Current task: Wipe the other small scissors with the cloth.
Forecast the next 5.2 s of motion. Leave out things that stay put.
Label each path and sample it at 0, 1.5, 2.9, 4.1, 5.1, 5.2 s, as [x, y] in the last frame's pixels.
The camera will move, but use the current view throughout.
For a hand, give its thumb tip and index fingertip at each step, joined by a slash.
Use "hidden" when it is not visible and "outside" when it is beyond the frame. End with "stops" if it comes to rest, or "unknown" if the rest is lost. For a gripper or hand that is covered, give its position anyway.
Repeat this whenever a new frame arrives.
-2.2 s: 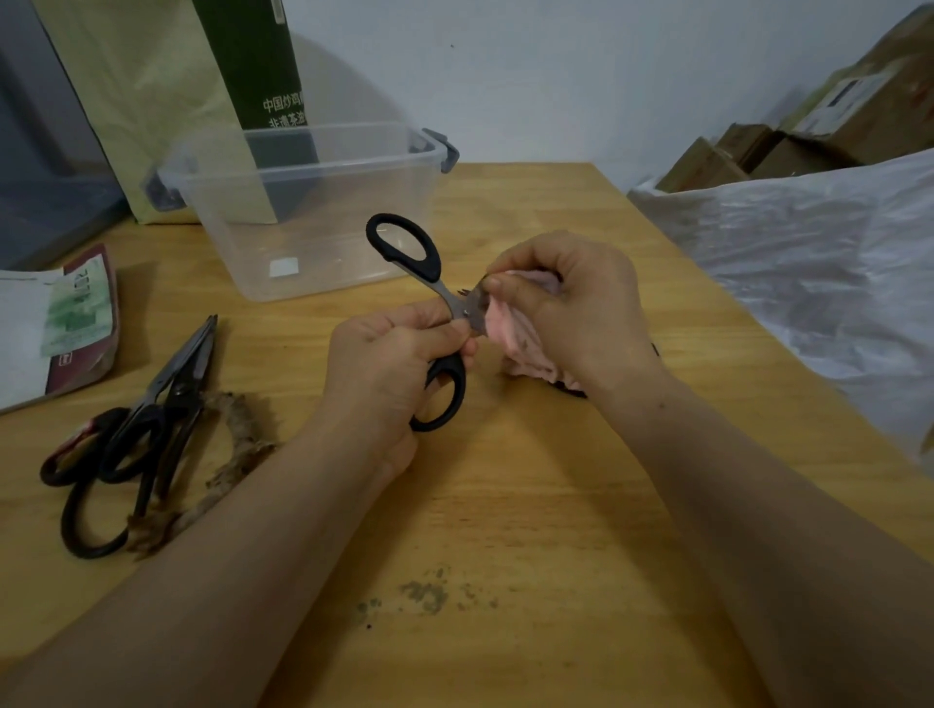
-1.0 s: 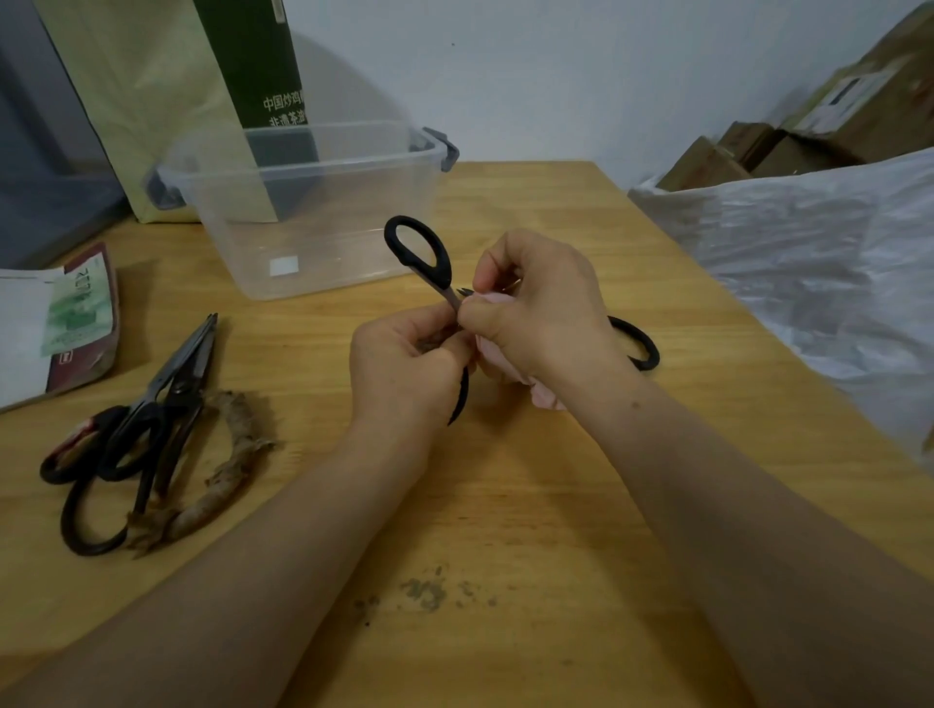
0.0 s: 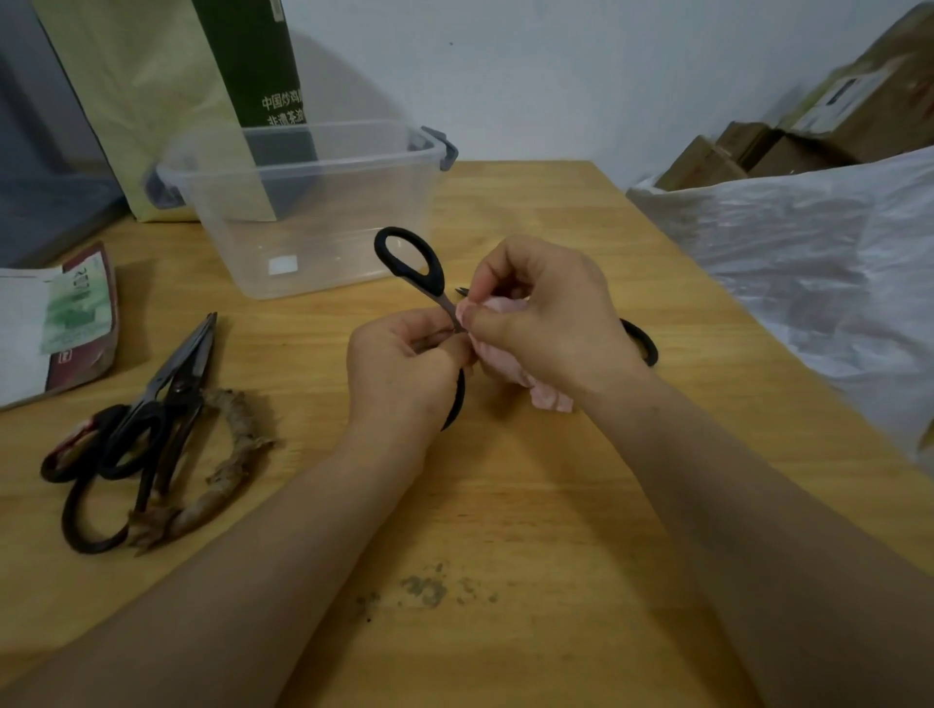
small silver scissors with black handles: [454, 315] [461, 303] [470, 322] [435, 309] [437, 295] [443, 300]
pink cloth: [514, 358] [542, 349] [541, 348] [530, 360] [493, 348] [502, 348]
left hand: [474, 337]/[484, 313] [476, 339]/[470, 272] [483, 348]/[486, 315] [433, 315]/[439, 314] [448, 310]/[462, 301] [450, 311]/[461, 301]
right hand: [458, 308]/[472, 297] [495, 280]/[514, 260] [495, 286]/[505, 263] [498, 297]/[490, 303] [452, 299]/[442, 294] [459, 292]/[450, 287]

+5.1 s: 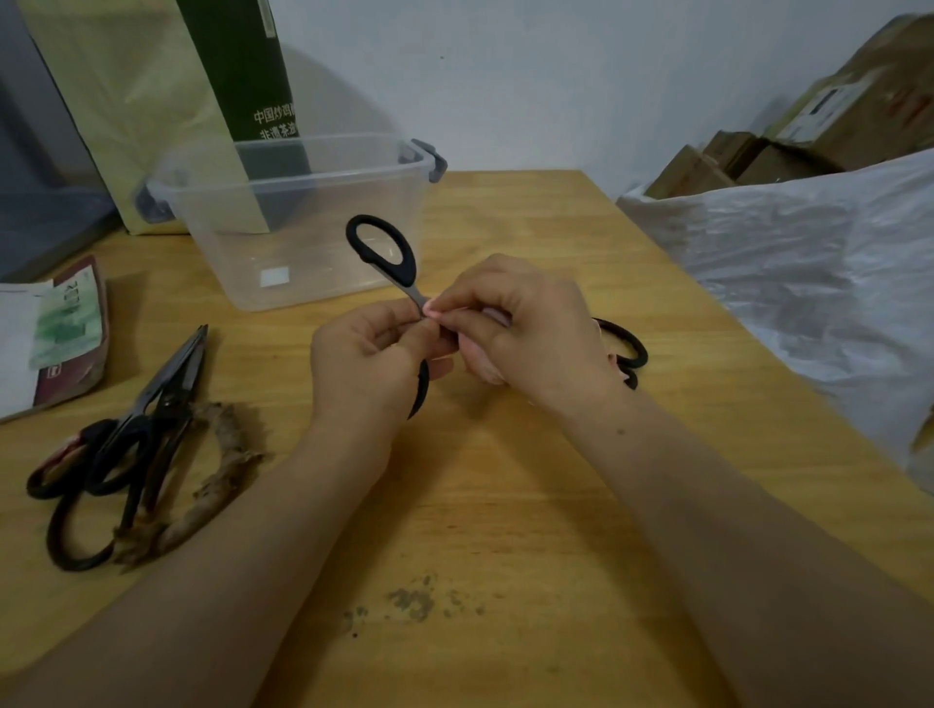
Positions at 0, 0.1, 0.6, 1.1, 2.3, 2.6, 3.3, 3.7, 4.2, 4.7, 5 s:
small silver scissors with black handles: [425, 307] [431, 311] [446, 316] [436, 319] [446, 303] [442, 304] [444, 309] [416, 296] [433, 302] [437, 308] [438, 309]
pink cloth: [482, 358] [491, 358] [518, 358] [504, 362] [514, 353] [514, 368] [510, 370] [509, 395] [504, 331] [489, 359] [492, 358]
left hand: [436, 321]/[449, 312] [438, 322]/[449, 312] [448, 325]/[458, 320] [441, 326]/[452, 320] [444, 318]/[455, 290] [446, 322]/[451, 288] [445, 321]/[446, 296] [416, 310]/[410, 288] [439, 326]/[439, 287] [449, 337]/[451, 300] [451, 336]/[453, 299]
right hand: [440, 310]/[431, 305] [447, 303]/[438, 298] [473, 290]/[463, 285] [455, 304]/[449, 298] [475, 296]/[467, 294] [453, 309]/[441, 319] [450, 330]/[453, 338] [450, 375]/[461, 378] [468, 275]/[481, 246] [445, 298]/[442, 294] [441, 302]/[444, 296]

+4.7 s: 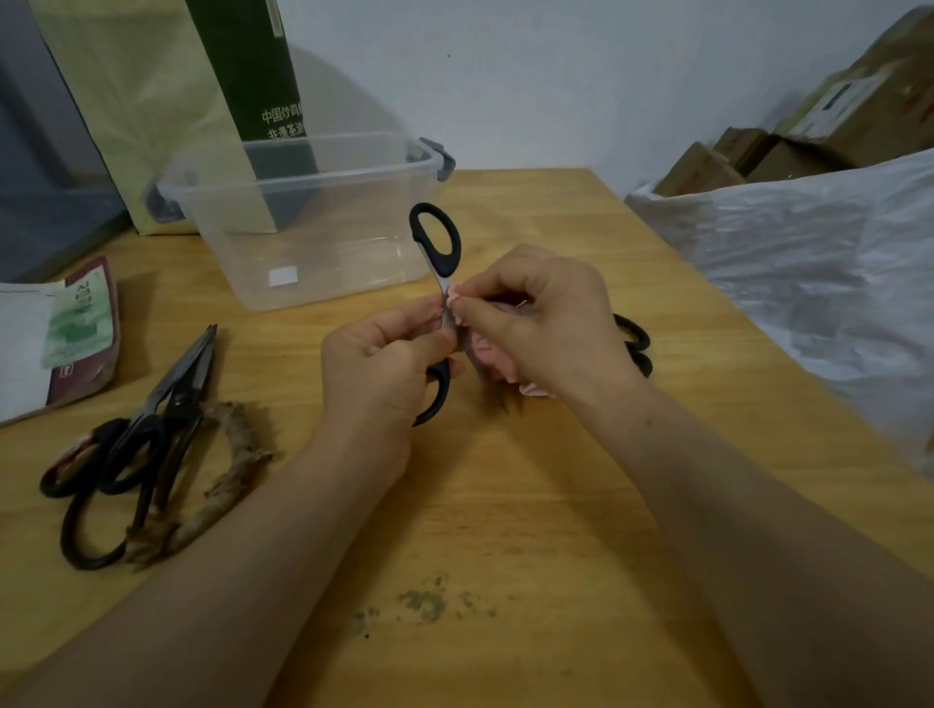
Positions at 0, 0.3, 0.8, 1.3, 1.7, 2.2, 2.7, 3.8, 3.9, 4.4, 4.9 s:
small silver scissors with black handles: [447, 307] [448, 308] [452, 302] [455, 298] [476, 310] [428, 282] [435, 272] [445, 293] [442, 295] [433, 319] [451, 330]
pink cloth: [499, 358] [503, 358] [518, 372] [519, 355] [520, 352] [555, 350] [548, 387] [535, 362] [521, 349] [506, 393] [502, 390]
left hand: [459, 336]/[462, 299] [461, 335]/[464, 297] [460, 323]/[458, 283] [456, 322]/[454, 285] [472, 335]/[470, 296] [426, 313]/[430, 276] [424, 322]/[429, 260] [428, 317]/[435, 302] [425, 323]/[430, 312] [440, 316]/[442, 318] [443, 322]/[447, 314]
right hand: [455, 296]/[452, 292] [451, 301]/[454, 295] [459, 315]/[462, 317] [484, 285]/[481, 295] [487, 281]/[484, 301] [531, 269]/[531, 268] [474, 328]/[476, 324] [488, 286]/[487, 271] [479, 284]/[470, 254] [439, 316]/[424, 314] [465, 295]/[448, 303]

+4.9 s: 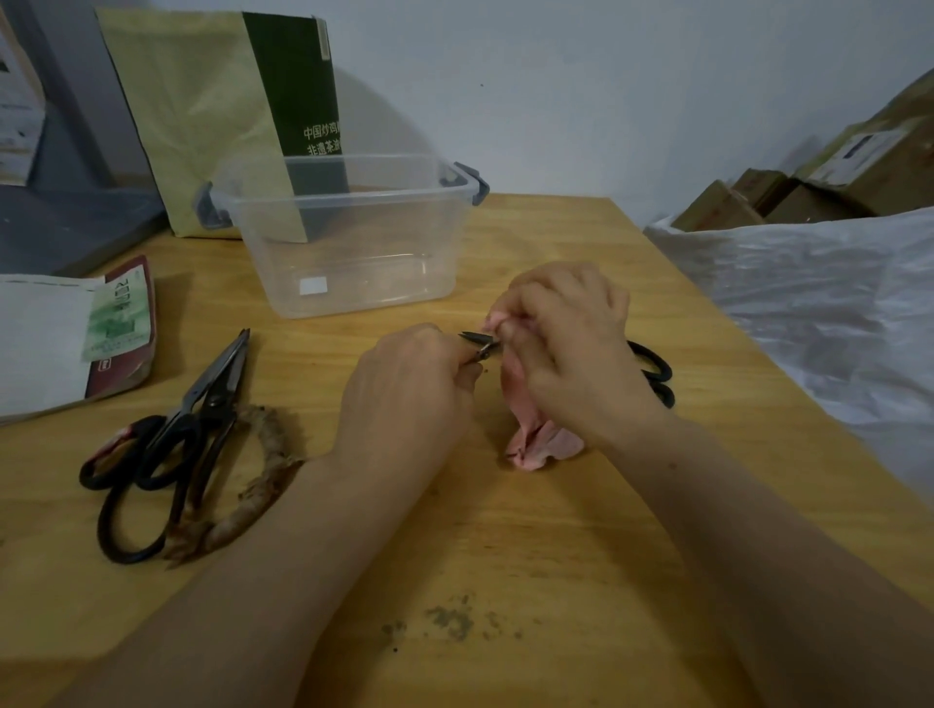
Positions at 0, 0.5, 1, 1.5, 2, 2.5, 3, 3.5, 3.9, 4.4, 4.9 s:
small silver scissors with black handles: [483, 350] [472, 327] [435, 286] [467, 312] [479, 325] [474, 338] [498, 359] [505, 348] [528, 369] [486, 324] [481, 315]
pink cloth: [531, 413] [571, 396] [549, 419] [598, 375] [581, 356] [547, 416] [594, 435] [549, 401] [570, 372] [571, 376] [559, 388]
left hand: [477, 343]/[479, 334] [456, 340]/[457, 298] [461, 320]/[449, 276] [470, 322]/[476, 319] [475, 326]/[488, 342] [467, 340]/[481, 360] [496, 349]/[499, 377] [505, 347]/[510, 386] [525, 347]/[511, 401] [473, 326]/[502, 338] [481, 320]/[486, 342]
right hand: [501, 318]/[483, 325] [555, 262]/[551, 299] [498, 315]/[490, 339] [603, 309]/[579, 271] [555, 265]/[548, 239] [473, 351]/[470, 333] [517, 358]/[533, 361] [509, 331]/[541, 313] [550, 298]/[585, 289] [556, 308]/[548, 296] [514, 325]/[513, 312]

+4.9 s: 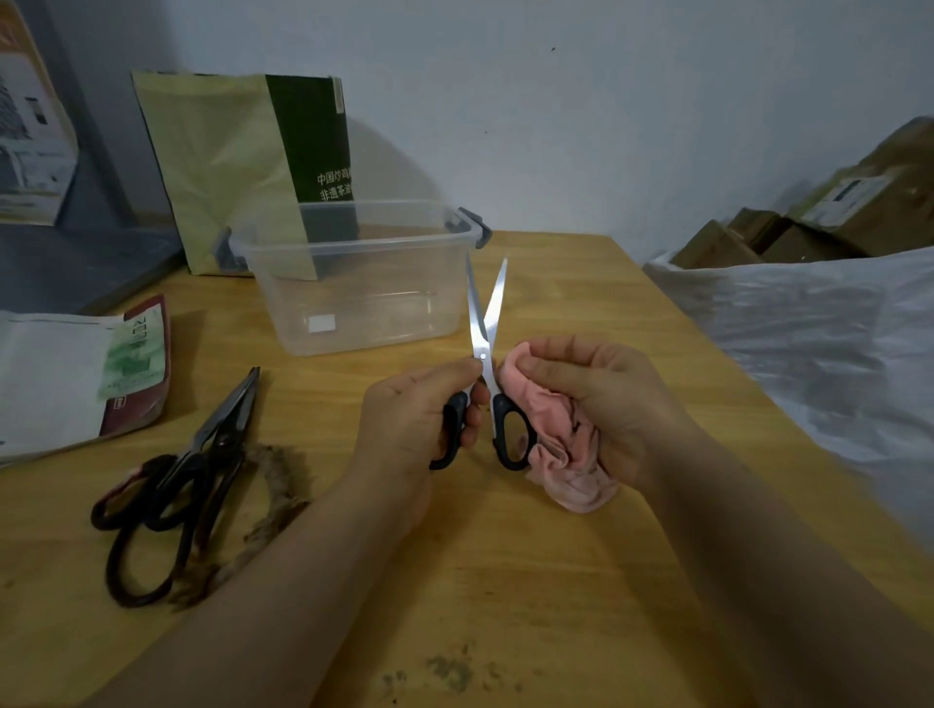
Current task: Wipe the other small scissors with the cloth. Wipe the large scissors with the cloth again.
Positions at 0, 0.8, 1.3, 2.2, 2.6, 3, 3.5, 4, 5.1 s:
small silver scissors with black handles: [483, 359] [486, 364] [461, 354] [467, 333] [446, 334] [442, 347] [225, 395] [225, 460] [225, 460]
pink cloth: [559, 431] [542, 441] [559, 441] [553, 476] [575, 444] [560, 472] [613, 422] [649, 428] [634, 493]
large black iron scissors: [544, 398] [544, 398] [544, 398] [544, 398] [544, 398] [544, 398] [544, 398] [544, 398] [565, 414]
left hand: [483, 364]/[488, 385] [491, 364]/[494, 386] [464, 343]/[466, 370] [469, 347]/[500, 340] [463, 350]/[474, 349] [475, 362]/[481, 368] [249, 400]/[220, 446] [505, 390]/[507, 352] [488, 421]/[476, 411]
right hand: [514, 368]/[514, 355] [485, 402]/[489, 354] [523, 361]/[518, 351] [492, 387]/[482, 405] [546, 321]/[516, 369] [496, 382]/[489, 383] [592, 306]/[579, 312] [629, 322]/[624, 334] [585, 419]/[615, 426]

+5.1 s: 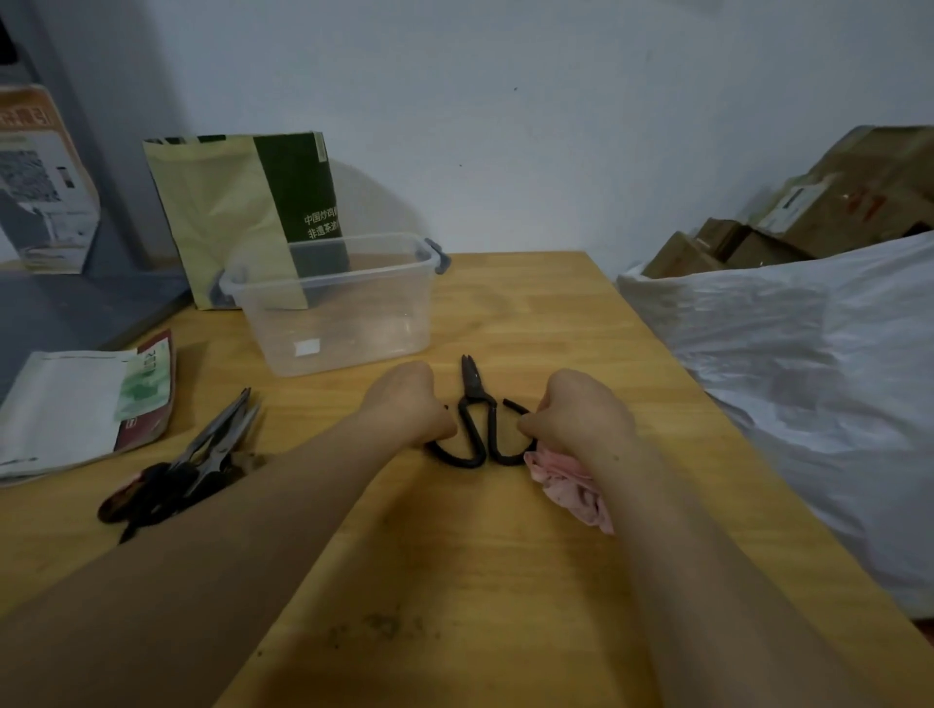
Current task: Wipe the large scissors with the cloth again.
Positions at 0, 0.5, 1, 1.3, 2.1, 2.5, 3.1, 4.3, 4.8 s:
pink cloth: [569, 483] [567, 463] [546, 452] [542, 455] [525, 466] [549, 343] [451, 395] [486, 427] [498, 441]
large black iron scissors: [477, 412] [479, 356] [458, 305] [443, 310] [376, 345] [431, 370] [438, 389] [449, 411] [447, 414]
left hand: [444, 425]/[430, 417] [439, 386]/[449, 372] [341, 305]/[384, 320] [368, 315]/[385, 319] [388, 347]/[391, 348] [432, 383]/[436, 370] [447, 407]/[449, 375] [461, 435]/[462, 411] [460, 439]/[461, 417]
right hand: [528, 420]/[550, 424] [535, 376]/[524, 372] [528, 336]/[513, 323] [513, 339]/[501, 324] [455, 370]/[453, 360] [557, 314]/[571, 271] [427, 386]/[423, 354] [449, 376]/[445, 376] [462, 408]/[458, 405]

